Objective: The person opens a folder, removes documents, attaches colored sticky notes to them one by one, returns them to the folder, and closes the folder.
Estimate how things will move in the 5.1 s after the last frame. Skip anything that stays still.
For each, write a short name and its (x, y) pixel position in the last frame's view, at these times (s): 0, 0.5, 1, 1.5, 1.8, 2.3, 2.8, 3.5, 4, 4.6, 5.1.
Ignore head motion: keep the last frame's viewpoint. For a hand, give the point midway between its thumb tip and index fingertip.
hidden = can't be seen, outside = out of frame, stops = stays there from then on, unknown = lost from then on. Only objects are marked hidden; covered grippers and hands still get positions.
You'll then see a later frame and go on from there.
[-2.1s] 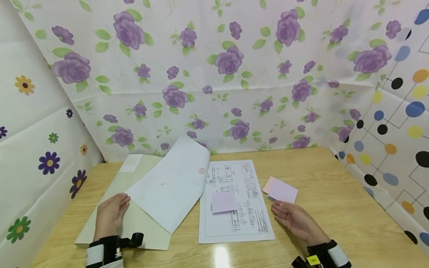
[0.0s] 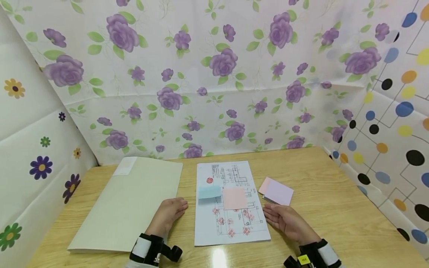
stack of printed documents with sticky notes: (230, 202) (230, 202) (224, 201) (222, 204) (223, 204) (223, 205) (222, 204) (219, 202) (219, 200) (222, 207) (226, 202)
left hand: (182, 198) (186, 203) (185, 204) (182, 206) (182, 206) (184, 203) (190, 204) (186, 207) (186, 207) (187, 210) (153, 216)
right hand: (264, 204) (264, 202) (259, 201) (252, 201) (248, 203) (249, 207) (249, 206) (250, 205) (246, 201) (248, 209) (252, 206)

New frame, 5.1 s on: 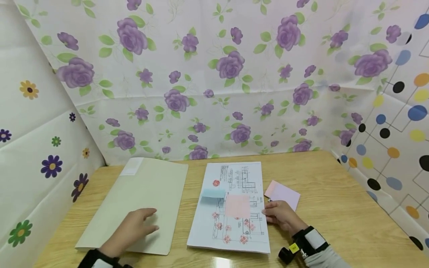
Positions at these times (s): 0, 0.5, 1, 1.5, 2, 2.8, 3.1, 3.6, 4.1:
stack of printed documents with sticky notes: (231, 205) (234, 203) (236, 202) (236, 201) (236, 200) (236, 203) (235, 205) (236, 200) (237, 192)
pale beige clip folder: (139, 203) (139, 203) (140, 202) (141, 201) (153, 204) (173, 210) (181, 211) stops
left hand: (158, 217) (137, 233) (141, 238) (142, 233) (145, 224) (153, 220) stops
right hand: (257, 209) (259, 207) (261, 207) (261, 206) (261, 205) (260, 207) (260, 208) (260, 205) (260, 198)

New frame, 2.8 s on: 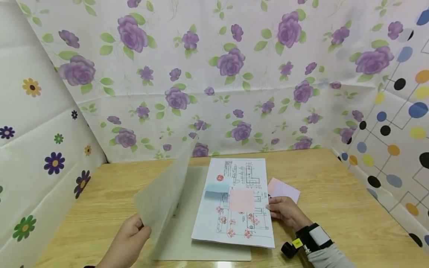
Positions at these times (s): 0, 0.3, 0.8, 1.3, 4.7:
stack of printed documents with sticky notes: (236, 200) (235, 202) (236, 197) (238, 189) (232, 211)

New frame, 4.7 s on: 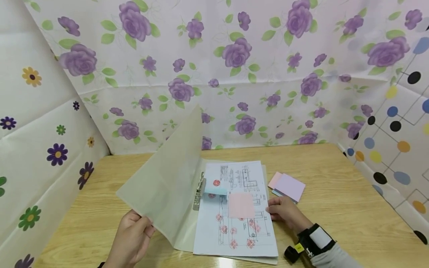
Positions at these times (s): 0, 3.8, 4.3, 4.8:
right hand: (261, 206) (210, 161) (203, 162) (198, 169)

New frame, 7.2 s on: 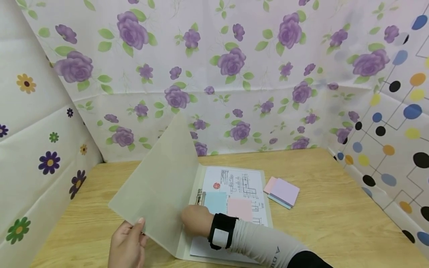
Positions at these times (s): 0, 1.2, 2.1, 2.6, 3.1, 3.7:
pale beige clip folder: (178, 201) (193, 208) (223, 215) (218, 217) stops
left hand: (145, 211) (188, 218) (231, 259) unknown

